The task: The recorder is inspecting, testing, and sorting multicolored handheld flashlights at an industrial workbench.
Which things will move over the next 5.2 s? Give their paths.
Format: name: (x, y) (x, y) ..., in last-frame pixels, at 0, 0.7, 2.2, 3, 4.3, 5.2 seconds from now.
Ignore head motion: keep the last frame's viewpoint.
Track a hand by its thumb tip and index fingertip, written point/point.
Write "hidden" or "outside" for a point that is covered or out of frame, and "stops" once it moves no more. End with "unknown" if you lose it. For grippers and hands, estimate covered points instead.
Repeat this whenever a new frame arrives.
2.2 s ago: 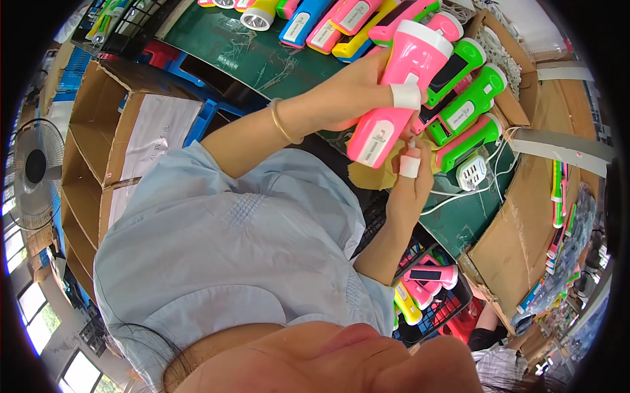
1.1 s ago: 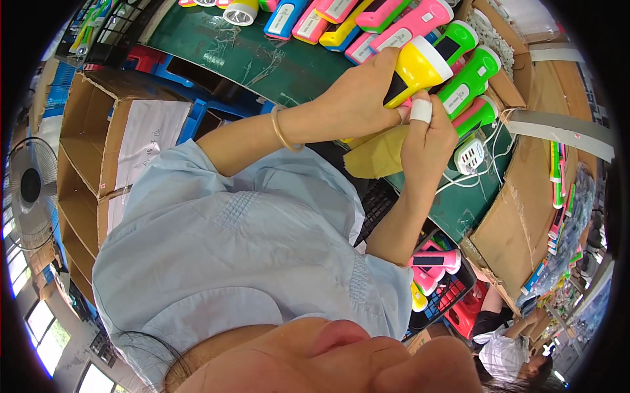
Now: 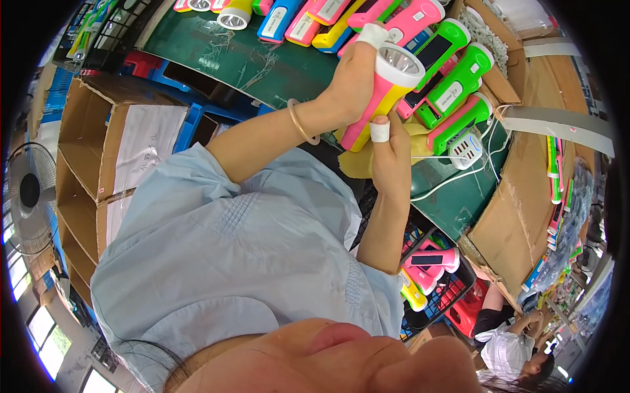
green and pink flashlight: hidden outside (387, 97) (386, 90) (412, 74) (381, 121)
white charging cable: (441, 185) (470, 192) (450, 184) (414, 204) (421, 198) (448, 185)
left hand: (376, 40)/(406, 73) outside (413, 113)/(410, 72) (397, 102)/(433, 79) (422, 92)/(452, 81) (403, 93)/(410, 102)
right hand: (378, 113)/(371, 98) (458, 158)/(455, 148) (421, 142)/(406, 129) (469, 91)/(437, 98) (475, 86)/(457, 96) (412, 151)/(407, 138)

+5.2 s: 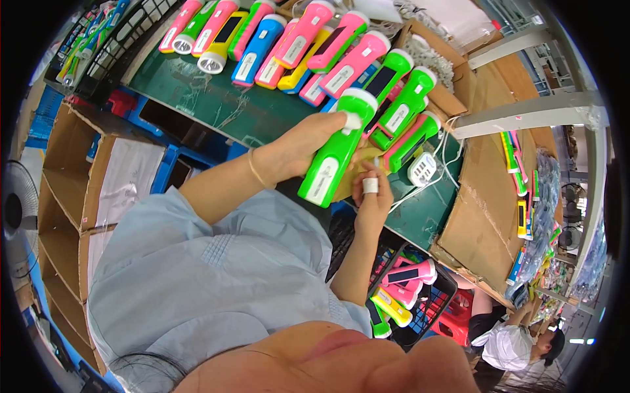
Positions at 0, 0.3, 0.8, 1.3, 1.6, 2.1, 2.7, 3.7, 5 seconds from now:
green and pink flashlight: (340, 147) (361, 54) (347, 117) (352, 114) (343, 116) (343, 118) (340, 131) (362, 131) (374, 134)
white charging cable: (409, 196) (369, 215) (353, 213) (417, 192) (402, 199) (403, 204) (415, 200) (419, 181) (381, 215)
left hand: (356, 120)/(363, 127) (376, 78)/(358, 31) (372, 88)/(377, 91) (367, 83)/(373, 82) (337, 51)/(375, 80) (331, 70)/(371, 92) (364, 126)/(364, 108) (369, 149)/(362, 94) (357, 140)/(372, 119)
right hand: (372, 172)/(366, 162) (396, 166)/(393, 158) (368, 139)/(373, 132) (365, 151)/(366, 133) (326, 188)/(327, 173) (340, 152)/(360, 141) (373, 169)/(365, 172) (388, 164)/(388, 156) (409, 102)/(391, 135)

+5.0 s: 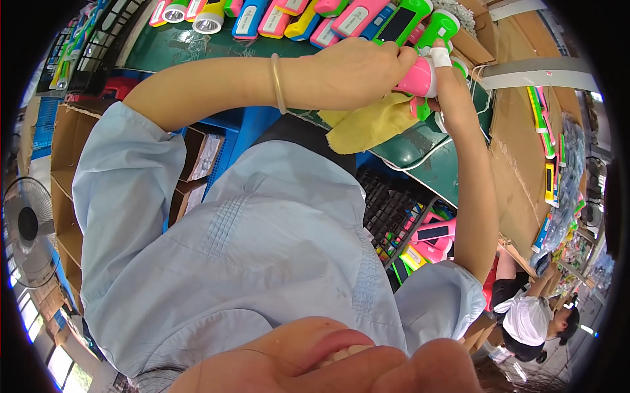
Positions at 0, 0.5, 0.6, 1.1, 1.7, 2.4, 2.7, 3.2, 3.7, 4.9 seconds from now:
green and pink flashlight: (399, 77) (403, 80) (389, 84) (381, 76) (403, 71) (377, 74) (369, 81) (366, 87) (365, 102) (358, 140)
white charging cable: (411, 165) (413, 164) (413, 166) (437, 145) (438, 142) (445, 146) (441, 150) (440, 151) (453, 151) (441, 151)
left hand: (381, 83)/(396, 60) (389, 93)/(400, 67) (410, 93)/(413, 69) (367, 9)/(397, 38) (410, 43)/(419, 48) (391, 46)/(400, 59) (389, 56)/(395, 65) (388, 56)/(396, 72) (393, 91)/(395, 86) (372, 153)/(385, 122)
right hand: (435, 43)/(417, 80) (434, 55)/(423, 67) (456, 67)/(424, 70) (377, 92)/(388, 79) (395, 93)/(377, 92) (399, 124)/(388, 122) (392, 125)/(384, 123) (392, 124)/(384, 122) (409, 124)/(409, 120) (393, 87)/(381, 88)

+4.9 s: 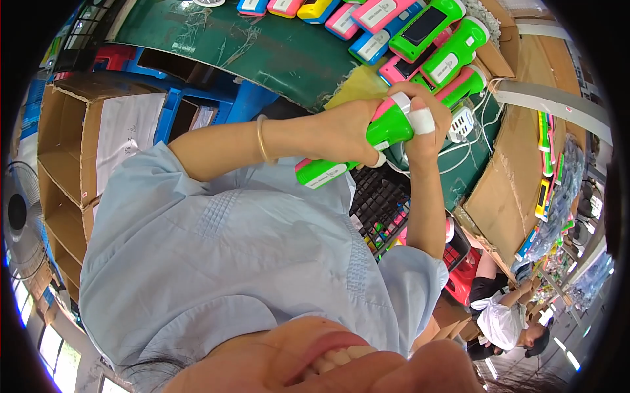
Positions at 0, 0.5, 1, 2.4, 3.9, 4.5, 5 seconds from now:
green and pink flashlight: (364, 142) (376, 118) (361, 106) (394, 80) hidden hidden hidden
pink flashlight: hidden hidden hidden hidden outside (350, 91) (385, 90)
white charging cable: (448, 170) (451, 171) (406, 168) (446, 170) (464, 178) (440, 188) (437, 187)
left hand: (377, 158)/(394, 126) (353, 131)/(368, 104) (367, 120)/(386, 93) (382, 20)/(418, 44) outside (373, 62)/(377, 74) (407, 55)/(415, 84)
right hand: (411, 95)/(397, 92) (400, 96)/(392, 93) (421, 81)/(395, 99) (369, 107)/(413, 99) (448, 119)/(445, 97) (368, 132)/(370, 124) (397, 113)/(407, 101)

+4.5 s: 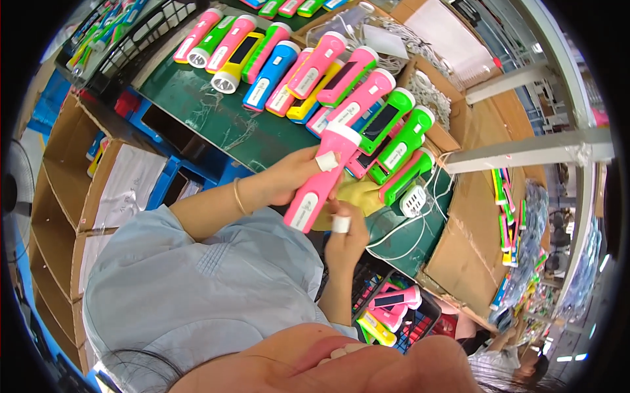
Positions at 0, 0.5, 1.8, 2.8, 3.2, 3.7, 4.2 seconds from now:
pink flashlight: (321, 179) (345, 178) (358, 359) (359, 360) (343, 358) (350, 359) (367, 352)
black fabric bag: hidden hidden (392, 346) outside (393, 385) (423, 384) hidden
left hand: (338, 157)/(341, 166) (363, 149)/(371, 171) (385, 361)/outside (331, 354)/(362, 355) (323, 357)/(345, 352) (326, 347)/(346, 353) (358, 305)/(373, 297)
right hand: (335, 213)/(336, 207) (358, 197)/(366, 186) (380, 364)/(377, 362) outside (343, 389)/(342, 392) (374, 359)/(376, 360) (383, 286)/(384, 284)

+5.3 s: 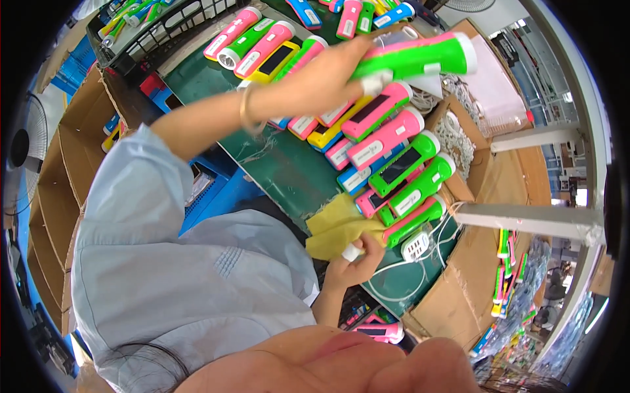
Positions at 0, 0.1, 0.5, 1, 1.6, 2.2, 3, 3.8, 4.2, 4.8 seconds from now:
green and pink flashlight: (408, 60) (396, 157) (382, 211) (339, 221) (393, 264) (352, 196) (326, 200) (326, 200) (326, 200) (338, 202)
green and pink flashlight: hidden hidden outside outside (445, 380) (475, 320) (408, 277) (343, 103) hidden hidden
left hand: (385, 85)/(369, 58) (365, 177)/(365, 146) (346, 219)/(362, 191) (359, 213)/(361, 207) (372, 264)/(418, 258) (335, 199)/(374, 204) (383, 236)/(399, 222) (299, 97)/(330, 63) (25, 232)/(29, 228) (164, 133)/(173, 112)
right hand: (357, 239)/(366, 234) (374, 239)/(385, 213) (370, 201)/(371, 175) (330, 251)/(338, 245) (447, 381)/(438, 371) (447, 307)/(456, 292) (422, 251)/(444, 266) (390, 216)/(425, 196) (340, 225)/(361, 202) (365, 227)/(376, 213)

